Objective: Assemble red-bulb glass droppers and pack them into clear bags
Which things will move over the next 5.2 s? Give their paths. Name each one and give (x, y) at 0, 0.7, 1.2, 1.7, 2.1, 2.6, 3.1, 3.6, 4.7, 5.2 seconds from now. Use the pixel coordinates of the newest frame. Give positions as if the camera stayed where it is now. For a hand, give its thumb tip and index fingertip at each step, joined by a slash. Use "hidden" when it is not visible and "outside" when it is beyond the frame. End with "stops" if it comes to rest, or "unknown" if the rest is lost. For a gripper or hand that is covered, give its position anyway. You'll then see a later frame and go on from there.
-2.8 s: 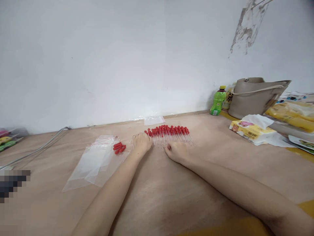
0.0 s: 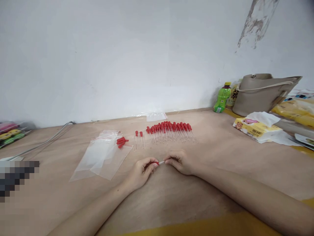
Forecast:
red rubber bulb: (156, 163) (154, 161) (154, 164) (152, 161) (163, 126) hidden hidden hidden hidden hidden
glass dropper tube: (162, 162) (164, 160) (163, 163) (159, 162) (165, 136) hidden hidden hidden hidden hidden
red rubber bulb: hidden hidden hidden hidden hidden hidden hidden (126, 141) (150, 156) (153, 159)
glass dropper tube: hidden hidden hidden hidden hidden hidden (146, 142) (165, 148) (160, 155) (161, 157)
left hand: (156, 164)/(159, 167) (157, 164)/(159, 162) (158, 166)/(159, 165) (154, 163)/(156, 159) (137, 152)/(135, 147) (139, 152)/(141, 149) (134, 146)/(136, 144) (125, 141)/(129, 138) (152, 157)/(154, 157) (155, 161)/(156, 160)
right hand: (167, 160)/(164, 163) (170, 159)/(167, 161) (166, 163)/(165, 165) (165, 163)/(165, 169) (163, 131)/(164, 136) (147, 137)/(150, 138) (147, 139)/(149, 141) (166, 147)/(165, 148) (166, 157)/(163, 157) (167, 157)/(163, 158)

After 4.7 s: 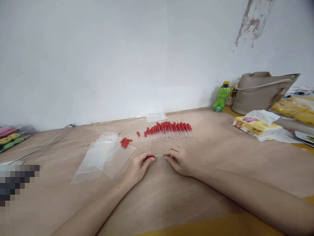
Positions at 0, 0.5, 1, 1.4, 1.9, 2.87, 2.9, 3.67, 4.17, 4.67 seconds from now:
red rubber bulb: (151, 157) (154, 159) (153, 161) (152, 163) (152, 164) (174, 124) (174, 124) hidden hidden hidden
glass dropper tube: (161, 156) (161, 158) (163, 159) (162, 161) (162, 161) (177, 133) (177, 133) hidden hidden hidden
red rubber bulb: hidden hidden hidden hidden hidden hidden hidden (124, 145) (143, 151) (151, 157)
glass dropper tube: hidden hidden hidden hidden hidden hidden hidden hidden (159, 140) (164, 155)
left hand: (153, 158)/(155, 158) (156, 162)/(157, 161) (156, 164)/(158, 161) (157, 165)/(158, 162) (157, 166)/(159, 163) (153, 162)/(155, 159) (153, 162)/(155, 159) (127, 146)/(126, 144) (140, 153)/(143, 148) (153, 157)/(154, 158)
right hand: (167, 158)/(163, 157) (167, 158)/(164, 159) (167, 159)/(165, 161) (164, 161)/(165, 165) (165, 161)/(167, 166) (174, 125)/(177, 129) (173, 125)/(176, 129) (144, 140)/(146, 140) (161, 141)/(159, 140) (170, 156)/(168, 155)

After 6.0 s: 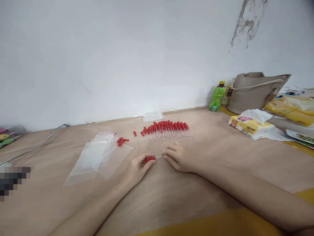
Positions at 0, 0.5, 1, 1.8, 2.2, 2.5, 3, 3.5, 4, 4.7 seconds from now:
red rubber bulb: (150, 159) (151, 163) (151, 162) (151, 129) hidden hidden hidden hidden hidden hidden
glass dropper tube: (161, 156) (161, 160) (159, 161) (152, 138) hidden hidden hidden hidden hidden hidden
red rubber bulb: hidden hidden hidden hidden hidden hidden (119, 144) (146, 159) (147, 156) (151, 162)
glass dropper tube: hidden hidden hidden hidden hidden (142, 145) (157, 152) (162, 149) (156, 154) (158, 159)
left hand: (154, 161)/(155, 158) (155, 165)/(157, 162) (155, 164)/(157, 162) (144, 158)/(145, 157) (144, 158)/(146, 157) (140, 154)/(140, 151) (121, 145)/(121, 144) (143, 159)/(148, 156) (149, 157)/(151, 158) (152, 163)/(153, 165)
right hand: (166, 157)/(163, 156) (165, 159)/(163, 162) (162, 160)/(162, 165) (149, 131)/(151, 134) (141, 137)/(145, 137) (145, 144)/(146, 144) (162, 155)/(164, 150) (166, 149)/(167, 151) (164, 155)/(158, 155) (164, 158)/(158, 160)

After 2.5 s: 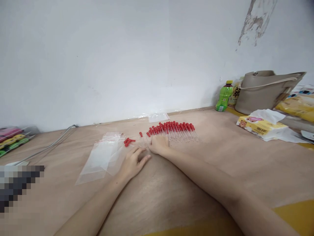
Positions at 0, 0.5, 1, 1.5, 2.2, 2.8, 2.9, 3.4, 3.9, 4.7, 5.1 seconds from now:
red rubber bulb: hidden (126, 144) (153, 160) (154, 156) (158, 162) (157, 161) (157, 161) (155, 164) (153, 159) (153, 157) (174, 136)
glass dropper tube: (148, 146) (164, 153) (168, 149) (164, 154) (165, 159) (165, 159) (164, 159) (164, 162) (164, 157) (161, 156) (171, 141)
left hand: (147, 154)/(147, 151) (128, 145)/(128, 144) (150, 160)/(155, 157) (156, 158)/(158, 158) (160, 163)/(161, 165) (159, 163)/(160, 164) (160, 163)/(161, 165) (161, 165)/(161, 165) (158, 162)/(159, 160) (155, 159)/(157, 157) (152, 156)/(153, 156)
right hand: (151, 144)/(153, 144) (169, 155)/(170, 150) (173, 149)/(173, 151) (171, 155)/(166, 155) (171, 158)/(165, 160) (172, 158)/(164, 159) (172, 158)/(165, 160) (169, 160)/(166, 163) (170, 156)/(167, 158) (165, 157)/(166, 162) (169, 138)/(171, 143)

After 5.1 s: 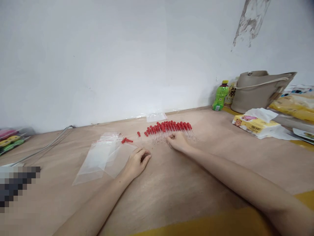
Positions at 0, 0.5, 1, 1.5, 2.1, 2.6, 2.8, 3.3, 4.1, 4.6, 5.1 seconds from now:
red rubber bulb: (171, 136) (157, 127) hidden hidden hidden hidden hidden hidden hidden hidden hidden
glass dropper tube: (168, 140) (159, 136) hidden hidden hidden hidden hidden hidden hidden hidden hidden
red rubber bulb: hidden hidden (123, 140) (131, 139) (148, 147) (155, 153) (155, 154) (157, 160) (154, 161) (154, 160) (169, 132)
glass dropper tube: hidden hidden hidden hidden (160, 140) (162, 152) (162, 154) (165, 157) (164, 158) (163, 158) (166, 138)
left hand: (149, 155)/(150, 155) (150, 155)/(151, 156) (125, 142)/(125, 139) (134, 139)/(136, 140) (149, 147)/(151, 144) (156, 154)/(157, 156) (157, 155)/(157, 156) (159, 162)/(161, 163) (160, 162)/(161, 160) (159, 162)/(161, 160) (154, 158)/(155, 158)
right hand: (166, 137)/(168, 142) (154, 130)/(159, 133) (139, 141)/(143, 140) (145, 140)/(147, 141) (163, 142)/(161, 142) (168, 155)/(165, 155) (169, 156)/(165, 157) (171, 157)/(168, 159) (170, 157)/(168, 160) (166, 158)/(167, 163) (164, 135)/(166, 141)

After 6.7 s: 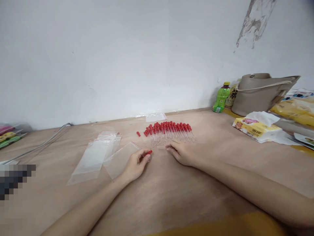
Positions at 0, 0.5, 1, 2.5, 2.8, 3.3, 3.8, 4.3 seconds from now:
clear zip bag: (121, 160) (121, 160) (121, 160) (121, 160) (121, 160) (121, 160) (130, 160) (134, 174)
red rubber bulb: (148, 153) (150, 156) (153, 161) (150, 164) (144, 151) (142, 126) (142, 133) (142, 133)
glass dropper tube: (163, 147) (160, 156) (161, 160) (160, 161) (153, 156) (145, 136) (146, 141) (146, 141)
left hand: (150, 155)/(152, 153) (153, 159)/(154, 159) (155, 163)/(157, 164) (155, 165)/(157, 163) (148, 151)/(145, 145) (148, 129)/(144, 126) (140, 136)/(139, 135) (149, 178)/(145, 157)
right hand: (168, 148)/(166, 148) (166, 158)/(164, 158) (166, 159)/(164, 160) (164, 159)/(168, 166) (160, 165)/(157, 161) (170, 160)/(169, 155) (170, 159)/(168, 155) (171, 162)/(167, 157)

